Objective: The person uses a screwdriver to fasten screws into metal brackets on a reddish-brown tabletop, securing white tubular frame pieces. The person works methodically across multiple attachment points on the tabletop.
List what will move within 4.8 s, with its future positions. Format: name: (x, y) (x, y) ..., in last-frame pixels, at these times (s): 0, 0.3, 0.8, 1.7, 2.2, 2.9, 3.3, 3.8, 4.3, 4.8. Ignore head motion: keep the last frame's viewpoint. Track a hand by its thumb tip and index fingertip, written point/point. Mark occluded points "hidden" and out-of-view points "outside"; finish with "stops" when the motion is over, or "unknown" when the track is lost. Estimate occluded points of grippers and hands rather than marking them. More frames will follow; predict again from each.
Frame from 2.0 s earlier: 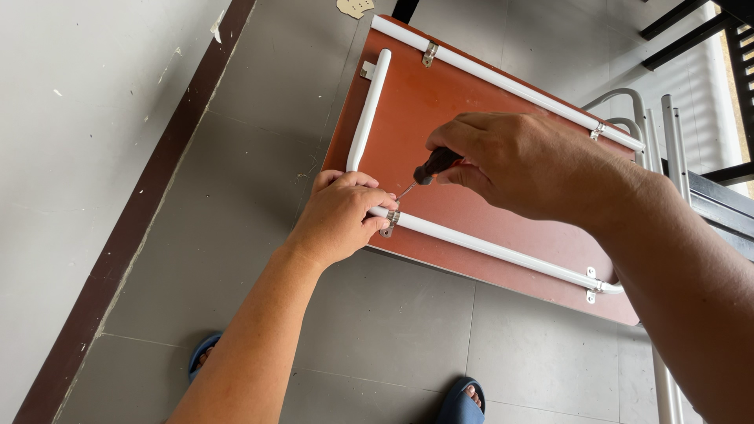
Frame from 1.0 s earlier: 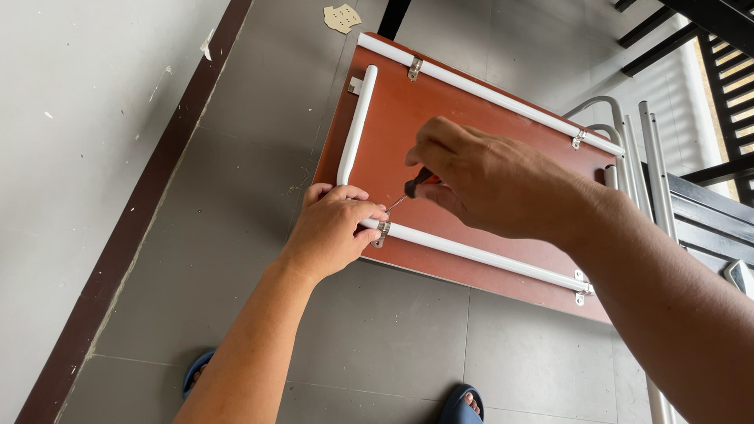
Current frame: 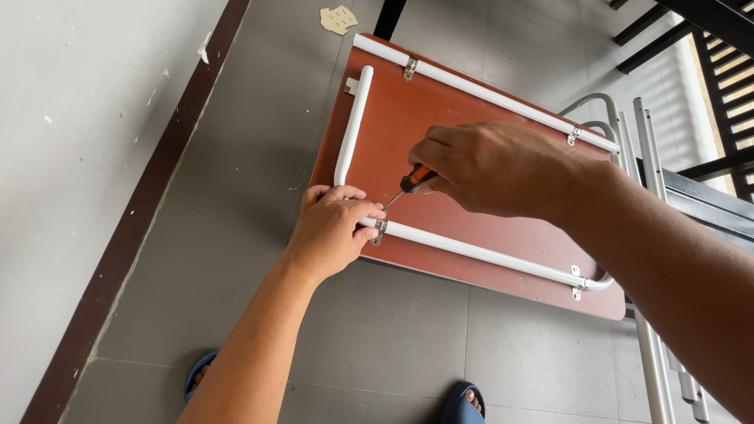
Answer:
black and orange screwdriver: (415, 180) (508, 173) (622, 251) (558, 248) (502, 230) (479, 246) (457, 251) (424, 250) (424, 234) (425, 202)
small silver screw: hidden hidden hidden (494, 232) (365, 241) (374, 240) stops
left hand: (376, 228)/(381, 212) (373, 232)/(379, 210) (499, 235)/(500, 227) (456, 220)/(453, 213) (347, 245)/(345, 236) (360, 243)/(361, 235) (369, 245)/(372, 241) (363, 240)/(366, 235) (363, 240)/(369, 232) (409, 218)/(434, 194)
right hand: (424, 191)/(416, 163) (523, 190)/(530, 166) (629, 264)/(624, 235) (558, 264)/(559, 250) (517, 238)/(531, 211) (481, 261)/(506, 223) (454, 271)/(491, 232) (418, 271)/(444, 236) (432, 256)/(437, 200) (395, 211)/(433, 188)

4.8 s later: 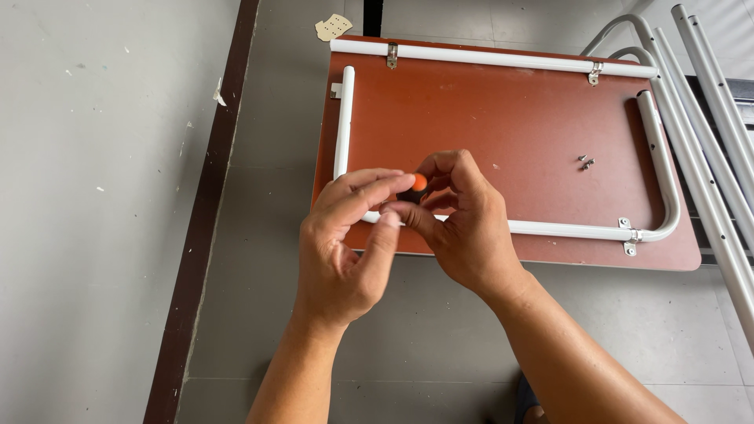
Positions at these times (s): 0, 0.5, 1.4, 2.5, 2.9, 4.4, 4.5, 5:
black and orange screwdriver: (412, 191) (410, 195) (404, 212) (406, 201) (406, 208) (394, 204) stops
left hand: (394, 209)/(410, 181) (427, 205)/(411, 171) (431, 225)/(424, 187) (395, 202)/(400, 171) (423, 217)/(413, 185) (420, 208)/(402, 174) (422, 211)/(407, 179) (427, 220)/(399, 183)
right hand: (393, 207)/(422, 176) (403, 221)/(411, 183) (392, 233)/(397, 201) (393, 235)/(393, 212) (400, 236)/(389, 209) (391, 231)/(383, 213) stops

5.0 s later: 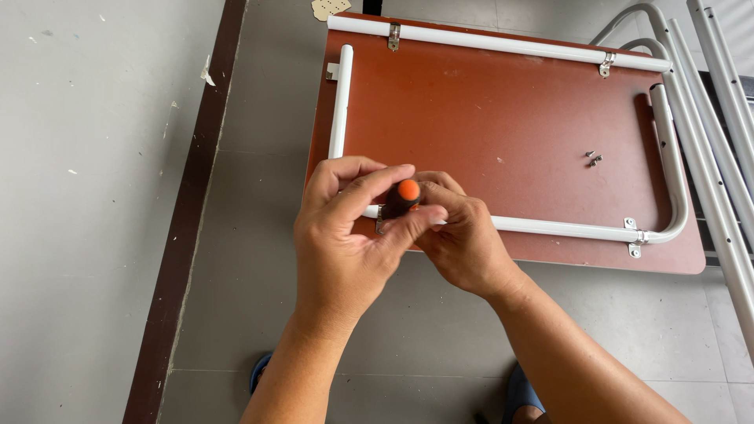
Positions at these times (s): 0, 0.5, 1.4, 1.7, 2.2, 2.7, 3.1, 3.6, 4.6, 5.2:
black and orange screwdriver: (401, 199) (404, 199) outside (739, 163) (712, 131) (718, 129) (714, 127) (698, 125) (704, 151) (693, 132)
small silver screw: hidden hidden hidden hidden (555, 199) (560, 179) (565, 161) (559, 164) (613, 129) (633, 105)
left hand: (438, 215)/(409, 173) (441, 206)/(418, 165) (549, 261)/(548, 254) (585, 215)/(581, 210) (564, 210)/(561, 191) (572, 182)/(563, 178) (568, 161)/(570, 156) (563, 166)/(564, 149) (599, 138)/(622, 98) (573, 110)/(601, 104)
right hand: (394, 229)/(387, 204) (395, 228)/(392, 203) (718, 184)/outside (704, 157)/outside (681, 137)/outside (681, 138)/outside (672, 138)/outside (656, 140)/(747, 100) (706, 137)/(741, 151) (666, 129)/(730, 131)

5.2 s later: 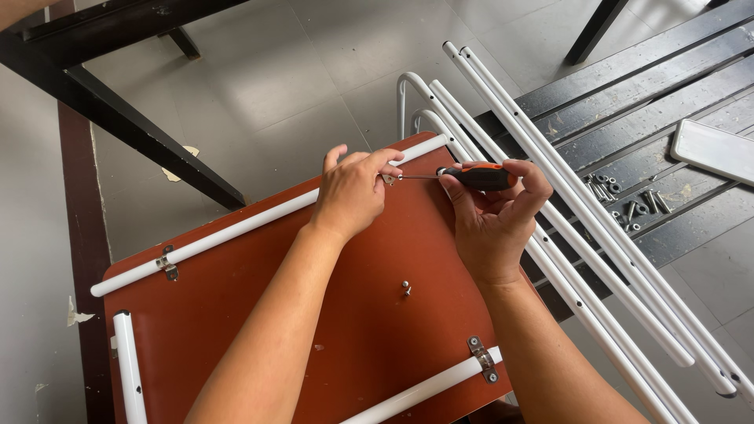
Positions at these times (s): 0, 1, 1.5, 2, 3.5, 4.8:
black and orange screwdriver: (471, 177) (446, 164) (444, 164) (440, 158) (409, 118) (393, 117)
small silver screw: (399, 178) (386, 172) (385, 173) (386, 175) (385, 172) (372, 161)
left hand: (378, 175)/(399, 157) (372, 166)/(391, 151) (376, 169)/(382, 152) (378, 169)/(385, 154) (388, 166)/(383, 154) (397, 170)/(391, 169)
right hand: (449, 181)/(502, 165) (425, 169)/(465, 150) (423, 168)/(465, 147) (421, 166)/(455, 137) (389, 148)/(386, 111) (389, 129)/(380, 89)

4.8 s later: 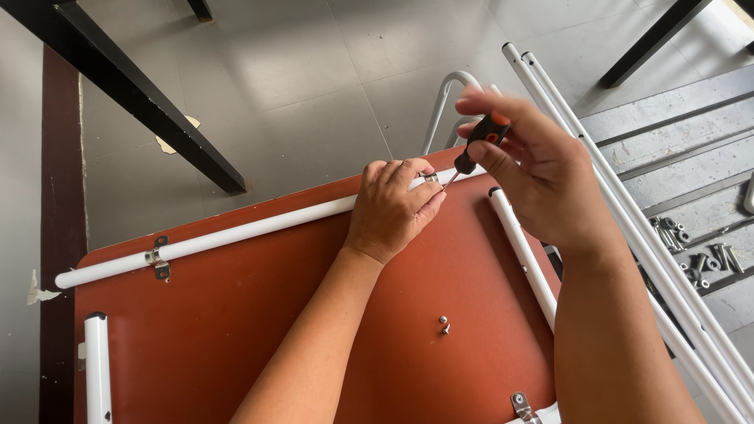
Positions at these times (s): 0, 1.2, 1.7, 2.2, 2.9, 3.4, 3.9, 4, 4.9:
black and orange screwdriver: (481, 141) (465, 152) (471, 142) (463, 138) (480, 145) (465, 144) (470, 141) stops
left hand: (442, 194)/(436, 191) (437, 192)/(443, 171) (417, 193)/(430, 160) (408, 195)/(426, 162) (408, 191)/(425, 171) (412, 192)/(425, 168) (429, 186)/(427, 174) (428, 185)/(426, 174) (426, 184)/(423, 179)
right hand: (473, 154)/(471, 103) (467, 119)/(465, 113) (478, 127)/(487, 111) (476, 134)/(467, 109) (460, 126)/(504, 113) (481, 134)/(458, 99) (467, 138)/(460, 96) (484, 139)/(470, 91) (466, 135)/(470, 96)

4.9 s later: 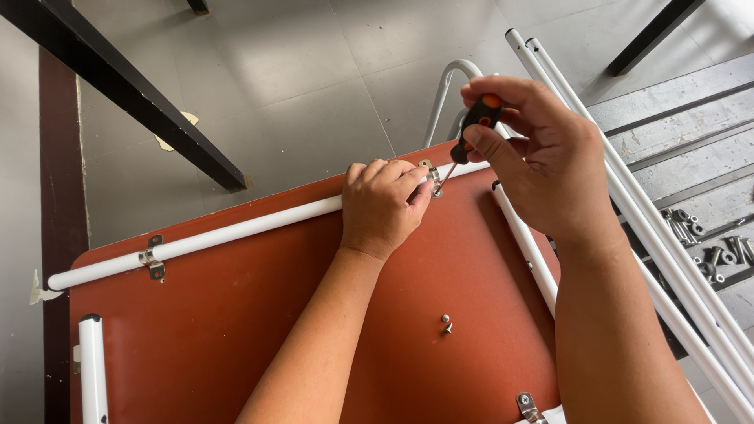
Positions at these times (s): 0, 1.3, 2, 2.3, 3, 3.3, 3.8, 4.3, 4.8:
black and orange screwdriver: (471, 131) (466, 131) (471, 123) (466, 128) (456, 134) (462, 118) (462, 116) (459, 120) (470, 119)
left hand: (426, 180)/(423, 175) (424, 181)/(419, 176) (424, 181)/(418, 176) (424, 181)/(420, 176) (401, 152)/(408, 124) (502, 106)/(484, 96) (506, 113)/(482, 96) (491, 109)/(483, 96) (478, 137)/(455, 78)
right hand: (466, 129)/(470, 87) (467, 134)/(474, 93) (474, 133)/(467, 73) (461, 138)/(464, 79) (456, 150)/(454, 88) (461, 156)/(479, 78) (452, 163)/(448, 135) (447, 161)/(449, 135) (457, 157)/(458, 128)

